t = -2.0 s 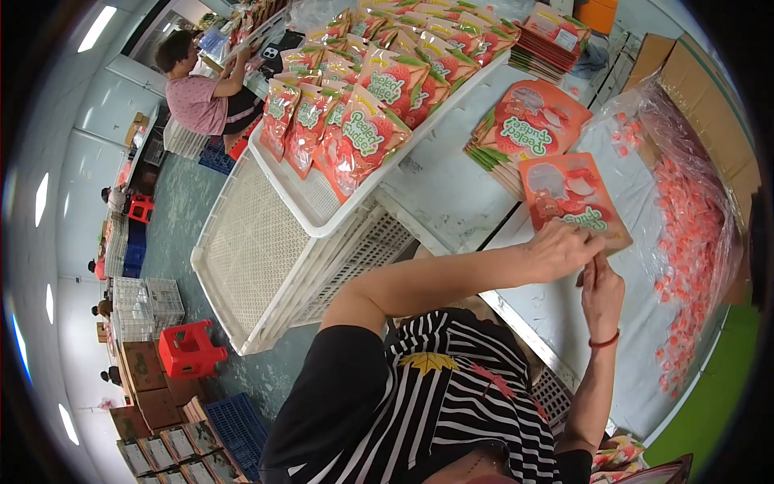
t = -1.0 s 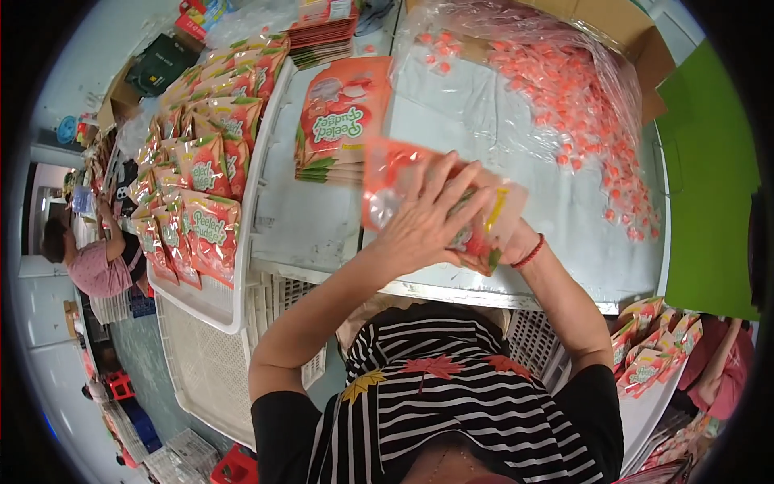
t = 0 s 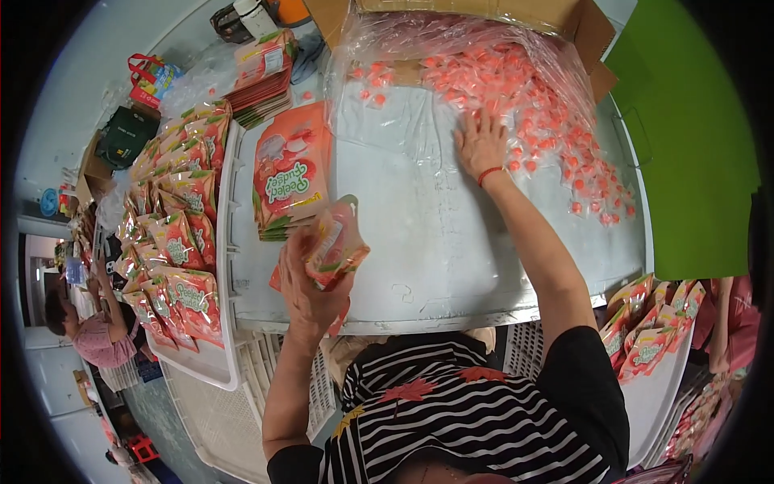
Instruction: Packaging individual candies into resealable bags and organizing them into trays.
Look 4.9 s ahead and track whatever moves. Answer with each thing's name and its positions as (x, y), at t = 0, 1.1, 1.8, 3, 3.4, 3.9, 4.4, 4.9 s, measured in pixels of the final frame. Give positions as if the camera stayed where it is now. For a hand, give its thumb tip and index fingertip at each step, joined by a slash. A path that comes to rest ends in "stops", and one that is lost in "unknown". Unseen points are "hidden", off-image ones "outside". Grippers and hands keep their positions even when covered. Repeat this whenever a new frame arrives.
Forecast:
orange resealable candy pouch: (329, 254) (282, 285) (291, 268) hidden (280, 269) stops
bunch of wrapped orange candies: (481, 127) (427, 208) (368, 240) stops
bunch of wrapped orange candies: hidden hidden hidden (462, 162) (456, 164) (448, 170) (391, 216) (391, 216)
bunch of wrapped orange candies: hidden hidden hidden hidden hidden hidden (535, 142) (489, 175)
left hand: (347, 268)/(304, 229) (308, 289)/(248, 267) (317, 283)/(257, 257) unknown
right hand: (459, 134)/(471, 112) (484, 167)/(468, 159) (360, 243)/(358, 207) (528, 122)/(508, 118) (522, 125)/(501, 123) (428, 190)/(429, 161) (507, 152)/(514, 135) (576, 159)/(557, 149)

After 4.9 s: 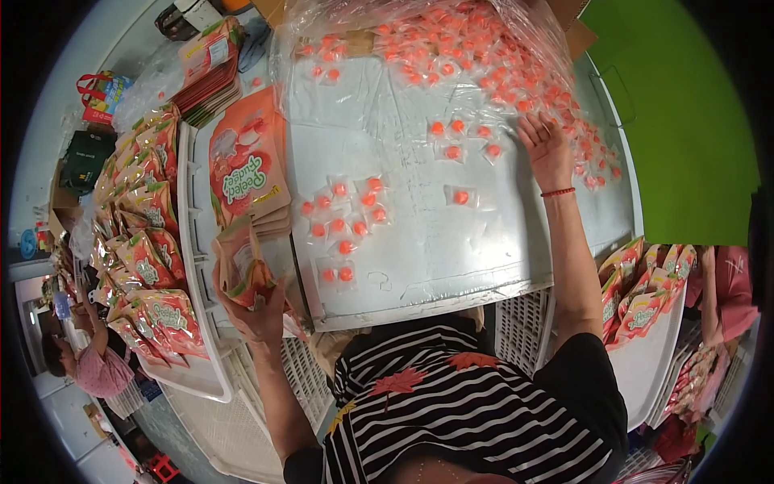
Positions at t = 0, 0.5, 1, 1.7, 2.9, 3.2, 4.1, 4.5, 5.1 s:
orange resealable candy pouch: (246, 272) (249, 264) (252, 274) (299, 243) (214, 255) (246, 254) (285, 232) (256, 221) (216, 260)
bunch of wrapped orange candies: (336, 236) (336, 236) (336, 236) (336, 236) (343, 223) (347, 211) (290, 210) hidden hidden
bunch of wrapped orange candies: (356, 201) (356, 201) (356, 201) (356, 201) (358, 207) (379, 184) (379, 184) (385, 177) (341, 193)
bunch of wrapped orange candies: (463, 143) (461, 137) (451, 179) hidden hidden hidden hidden hidden hidden
left hand: (279, 280)/(220, 262) (282, 276)/(221, 256) (284, 284)/(225, 264) (345, 246)/(289, 205) (275, 264)/(167, 274) (290, 268)/(196, 266) (334, 230)/(258, 208) (293, 228)/(203, 228) (255, 264)/(165, 277)
right hand: (557, 122)/(536, 112) (460, 132)/(450, 117) (449, 225)/(449, 164) (403, 150)/(405, 150) (324, 284)/(307, 236) (326, 237)/(325, 216) (277, 203)/(279, 194) (383, 159)/(381, 141) (329, 195)/(316, 175)

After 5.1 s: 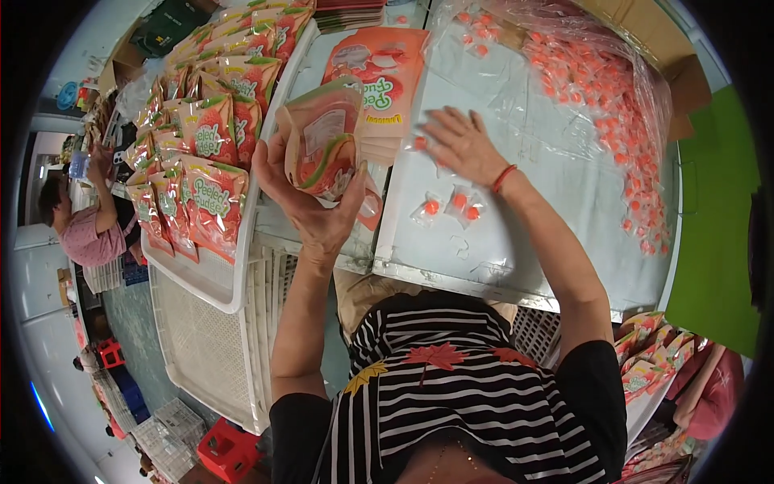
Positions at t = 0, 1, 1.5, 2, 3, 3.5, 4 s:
orange resealable candy pouch: (327, 148) (300, 181) (384, 159) (414, 153) (402, 153) (388, 148) (376, 141)
bunch of wrapped orange candies: (447, 151) (468, 169) (456, 151) (455, 126) hidden hidden hidden
left hand: (362, 172)/(256, 139) (337, 204)/(235, 183) (411, 191)/(333, 139) (437, 180)/(381, 121) (435, 177)/(371, 121) (428, 174)/(359, 120) (424, 173)/(324, 122)
right hand: (438, 148)/(431, 124) (425, 185)/(448, 138) (445, 143)/(455, 146) (437, 97)/(447, 117) (384, 86)/(402, 89) (400, 88)/(403, 100) (507, 137)/(502, 124)

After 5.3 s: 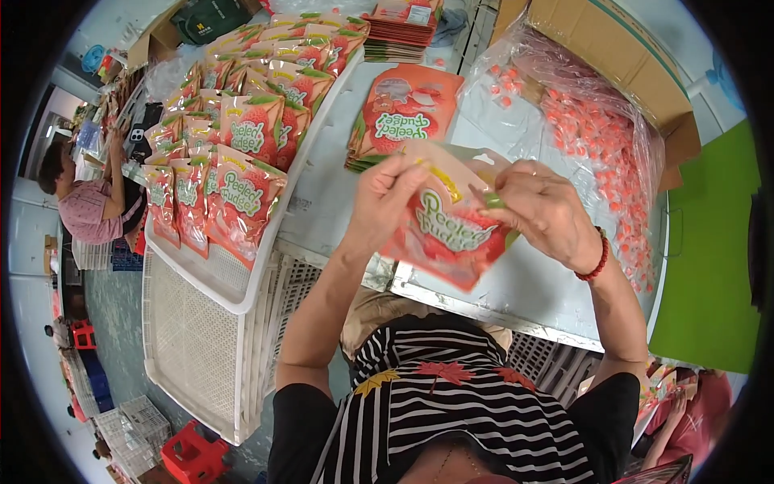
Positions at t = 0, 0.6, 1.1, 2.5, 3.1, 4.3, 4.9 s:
orange resealable candy pouch: (447, 215) (451, 215) (459, 228) (179, 224) (201, 206) (208, 209) (208, 209)
orange resealable candy pouch: (409, 111) (409, 111) (409, 111) (409, 111) (409, 111) (404, 125) (447, 163)
left hand: (427, 175)/(438, 165) (431, 171)/(441, 162) (453, 188)/(457, 181) (218, 230)/(168, 234) (244, 230)/(196, 221) (408, 165)/(402, 160) (451, 203)/(454, 188)
right hand: (489, 225)/(497, 207) (502, 193)/(513, 182) (484, 205)/(493, 195) (220, 193)/(231, 185) (320, 254)/(316, 248) (428, 249)/(421, 246) (482, 211)/(482, 213)

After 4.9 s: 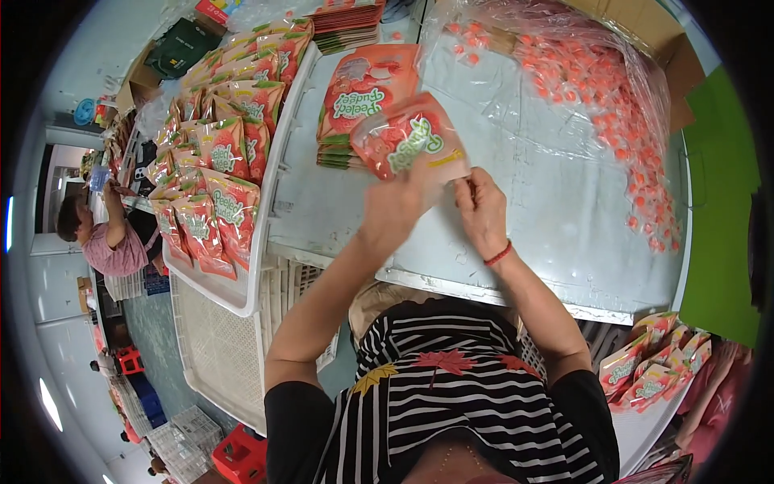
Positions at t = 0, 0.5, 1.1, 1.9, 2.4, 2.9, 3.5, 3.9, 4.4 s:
orange resealable candy pouch: (409, 139) (438, 149) (460, 174) (415, 184) (369, 199) (349, 202) (351, 208) (337, 210) (322, 212)
bunch of wrapped orange candies: hidden hidden hidden hidden (532, 83) (509, 183) (507, 181) (509, 183) (467, 184)
left hand: (419, 181)/(417, 164) (463, 202)/(470, 173) (506, 242)/(507, 188) (438, 203)/(422, 144) (394, 222)/(339, 169) (371, 220)/(310, 171) (374, 221)/(312, 173) (366, 221)/(301, 180) (357, 224)/(286, 184)
right hand: (457, 182)/(459, 185) (485, 188)/(471, 186) (506, 176)/(476, 174) (494, 148)/(485, 148) (510, 89)/(524, 70) (559, 143)/(548, 132) (542, 172)/(543, 154) (511, 196)/(514, 163) (462, 119)/(458, 118)

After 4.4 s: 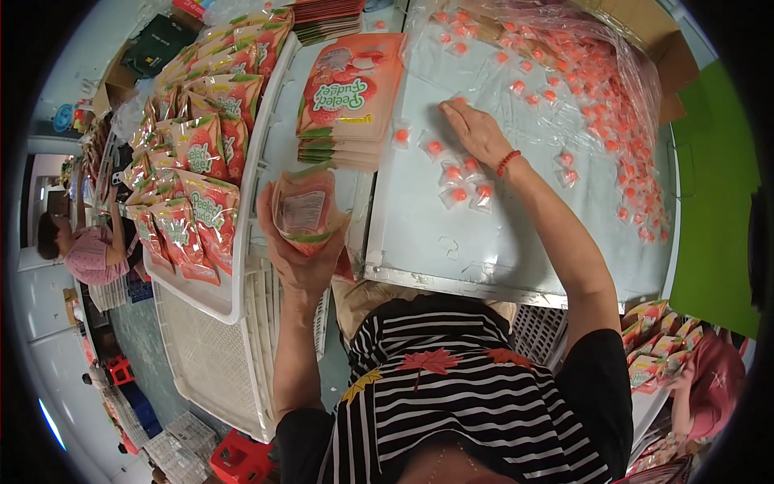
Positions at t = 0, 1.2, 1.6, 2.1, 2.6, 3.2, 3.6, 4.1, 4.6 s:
orange resealable candy pouch: (307, 213) (310, 202) (310, 205) (306, 197) (311, 197) (311, 197) (315, 192) (319, 187) (305, 198)
bunch of wrapped orange candies: (460, 175) (460, 175) (444, 177) (441, 187) stops
bunch of wrapped orange candies: hidden hidden hidden hidden (512, 125) (495, 121) (489, 122) (494, 132) (431, 159)
left hand: (345, 223)/(267, 184) (347, 211)/(269, 172) (347, 213)/(269, 175) (337, 205)/(272, 168) (343, 208)/(277, 168) (344, 209)/(274, 169) unknown
right hand: (452, 110)/(446, 108) (530, 161)/(519, 151) (417, 198)/(424, 157) (554, 154)/(565, 137) (562, 94)/(557, 86) (543, 74)/(528, 68) (485, 84)/(471, 88) (507, 136)/(507, 110) (485, 91)/(489, 78)

